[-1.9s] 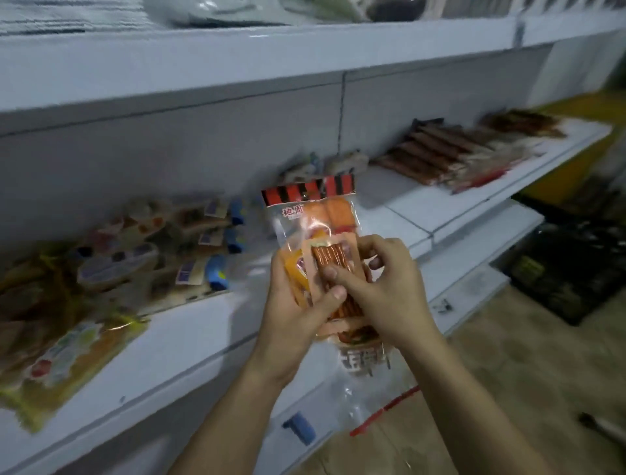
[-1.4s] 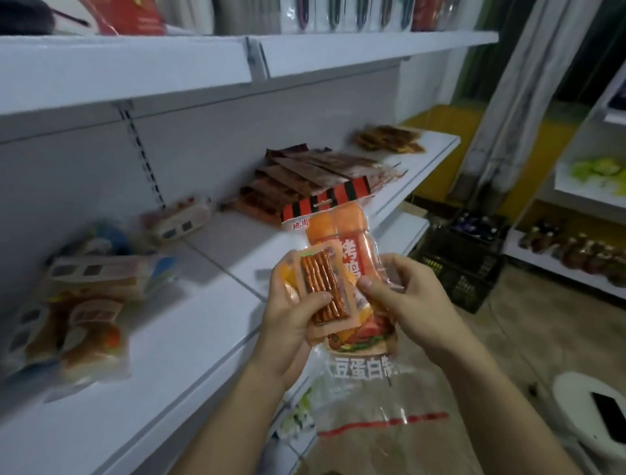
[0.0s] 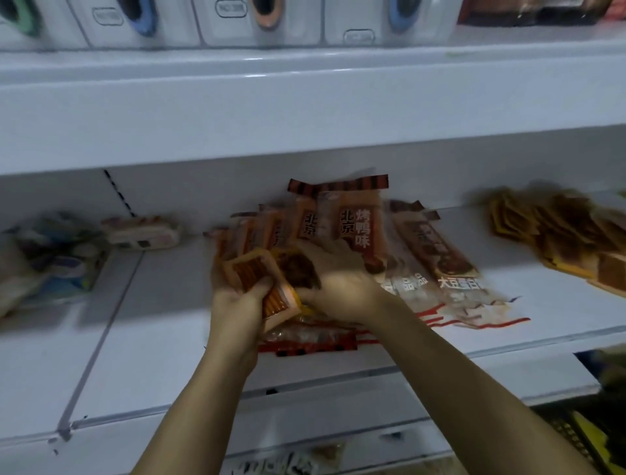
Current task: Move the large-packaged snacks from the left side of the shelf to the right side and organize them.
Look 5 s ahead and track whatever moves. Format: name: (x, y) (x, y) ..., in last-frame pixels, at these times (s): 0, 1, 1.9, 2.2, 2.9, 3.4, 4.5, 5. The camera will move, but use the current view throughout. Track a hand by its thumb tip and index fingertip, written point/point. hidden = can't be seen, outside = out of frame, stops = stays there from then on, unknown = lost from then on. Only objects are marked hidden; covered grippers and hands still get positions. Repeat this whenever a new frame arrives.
small peach and yellow spicy strip packets: (269, 282) (569, 239) (560, 251) hidden hidden hidden hidden hidden
left hand: (272, 275)/(253, 253) (562, 239)/(527, 205) (495, 237)/(464, 217) (345, 271)/(314, 240) outside outside outside outside
right hand: (290, 291)/(290, 243) (599, 241)/(600, 229) (549, 251)/(545, 238) (422, 280)/(411, 247) outside outside outside outside

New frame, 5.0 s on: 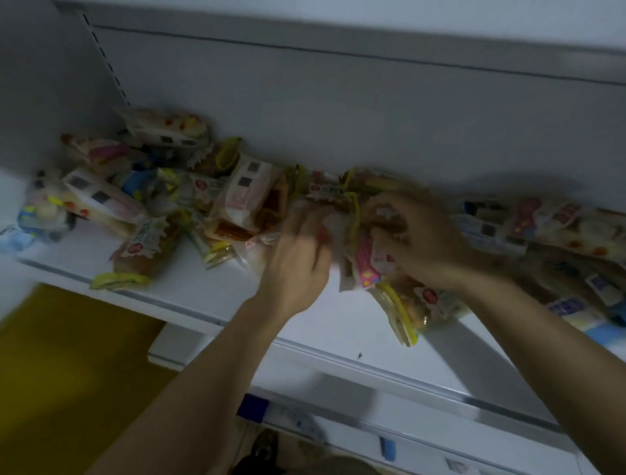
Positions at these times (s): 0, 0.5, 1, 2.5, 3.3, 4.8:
bunch of peach spicy strip packets: (240, 223) (240, 223) (247, 191) (154, 184) (191, 190) (15, 228)
pink strawberry bread pack: (377, 257) (364, 249) (364, 249) (364, 249) (364, 249) hidden
pink bread pack with barcode: (249, 191) (248, 175) (303, 173) (328, 198) stops
left hand: (322, 239)/(328, 215) (287, 240)/(290, 216) (271, 240)/(269, 221) (178, 198)/(178, 183) (226, 200)/(225, 184) (41, 242)/(33, 222)
right hand: (377, 231)/(368, 205) (273, 192)/(268, 174) (315, 215)/(311, 205) (267, 196)/(276, 181) (227, 217)/(215, 195) (99, 195)/(92, 175)

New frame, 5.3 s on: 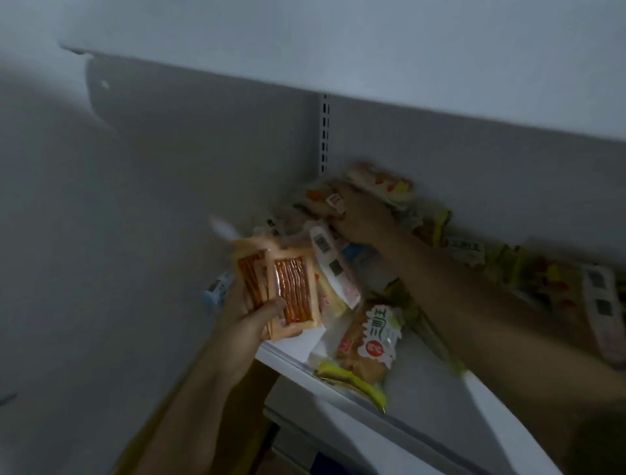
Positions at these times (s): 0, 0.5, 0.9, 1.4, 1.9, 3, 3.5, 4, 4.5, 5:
bunch of peach spicy strip packets: (282, 286) (307, 297) (287, 307) (268, 295) (292, 277) (287, 286) (273, 259) (312, 229) (248, 234) (285, 223)
bunch of yellow spicy strip packets: hidden hidden hidden (305, 247) hidden (307, 230) (344, 192) (339, 253) (298, 256) (325, 259)
yellow-edged sandwich cake pack: (370, 345) (370, 345) (380, 357) (387, 383) stops
pink strawberry bread pack: (328, 201) (390, 221) (397, 224) (409, 228) (423, 233) (423, 233) (423, 233) (423, 233) (423, 233) hidden
pink bread pack with barcode: (333, 266) (333, 266) (357, 286) (395, 325) stops
left hand: (281, 302)/(274, 269) (307, 313)/(303, 278) (291, 321)/(285, 289) (270, 308)/(264, 273) (288, 287)/(288, 257) (284, 296)/(284, 265) (281, 267)/(273, 240) (354, 264)/(332, 229) (294, 253)/(279, 228) (329, 261)/(314, 227)
right hand: (322, 221)/(328, 180) (379, 236)/(375, 205) (300, 270)/(313, 211) (354, 260)/(339, 210) (291, 250)/(285, 235) (308, 240)/(314, 233) (333, 196)/(341, 196) (351, 245)/(353, 239) (357, 251)/(370, 249) (395, 232)/(387, 237)

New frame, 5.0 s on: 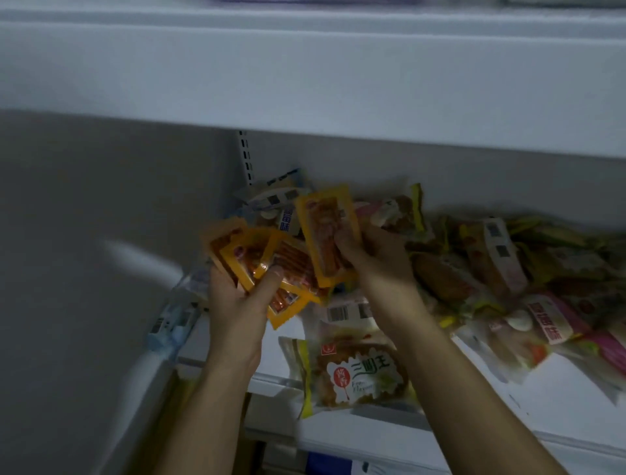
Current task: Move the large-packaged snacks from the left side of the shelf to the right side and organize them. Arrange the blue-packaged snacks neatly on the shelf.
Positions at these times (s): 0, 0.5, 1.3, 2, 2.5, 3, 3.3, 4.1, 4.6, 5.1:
bunch of peach spicy strip packets: (225, 243) (536, 283) outside outside outside outside outside hidden hidden hidden
bunch of yellow spicy strip packets: (274, 269) (567, 341) outside outside outside outside outside hidden hidden hidden
single yellow spicy strip packet: (330, 235) outside hidden hidden outside outside hidden hidden hidden hidden
left hand: (279, 269)/(256, 240) outside/(570, 294) unknown
right hand: (334, 229)/(328, 234) outside unknown

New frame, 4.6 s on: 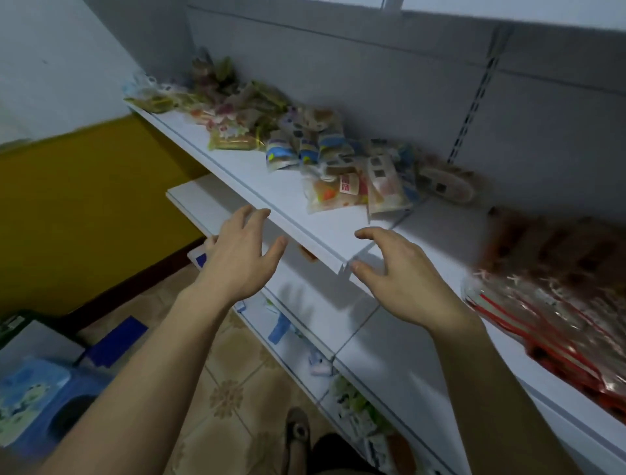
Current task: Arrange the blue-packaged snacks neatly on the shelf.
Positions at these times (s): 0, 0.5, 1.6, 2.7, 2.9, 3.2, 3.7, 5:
blue blueberry bread pack: hidden hidden (331, 142) (379, 163) (379, 157) (380, 158) (360, 152) (343, 145)
pink strawberry bread pack: (335, 189) (328, 191) (288, 110) (268, 106) stops
left hand: (283, 232)/(266, 207) (287, 172)/(284, 159) (240, 114)/(238, 108) (365, 180)/(382, 173) (353, 179)/(373, 167) (348, 161)/(366, 147) (362, 154)/(364, 151) (340, 140)/(345, 145)
right hand: (354, 257)/(356, 227) (317, 166)/(315, 155) (268, 116)/(290, 100) (385, 172)/(403, 174) (375, 179)/(399, 167) (380, 186)/(400, 172) (370, 174)/(386, 157) (421, 196)/(430, 178)

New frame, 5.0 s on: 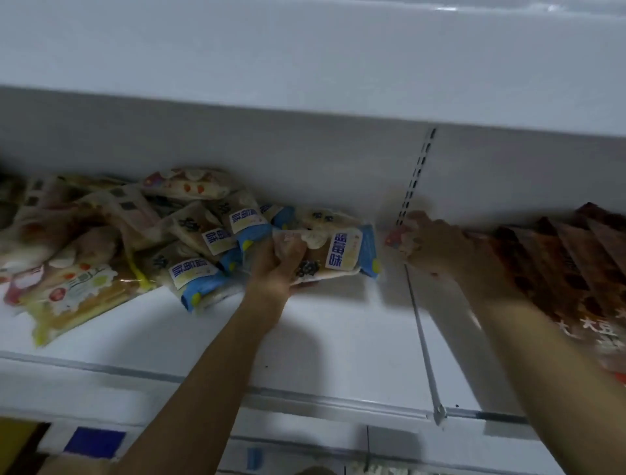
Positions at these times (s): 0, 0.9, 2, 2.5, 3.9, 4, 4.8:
blue blueberry bread pack: (326, 253) outside (357, 272) (346, 273) (365, 281) stops
blue blueberry bread pack: (326, 219) (326, 219) (326, 219) (328, 226) (376, 231) (376, 232) (371, 228)
pink strawberry bread pack: (409, 238) (67, 174) (107, 179) stops
left hand: (305, 242)/(299, 237) outside (332, 248)/(324, 244) (316, 245)/(306, 238) (345, 236)/(341, 225) (342, 226)/(335, 218) (333, 248)/(342, 237)
right hand: (409, 257)/(402, 231) (65, 182)/(82, 164) (399, 250)/(397, 274) (355, 200)/(353, 224) (392, 242)/(409, 240) (391, 247)/(412, 234) (402, 252)/(410, 252)

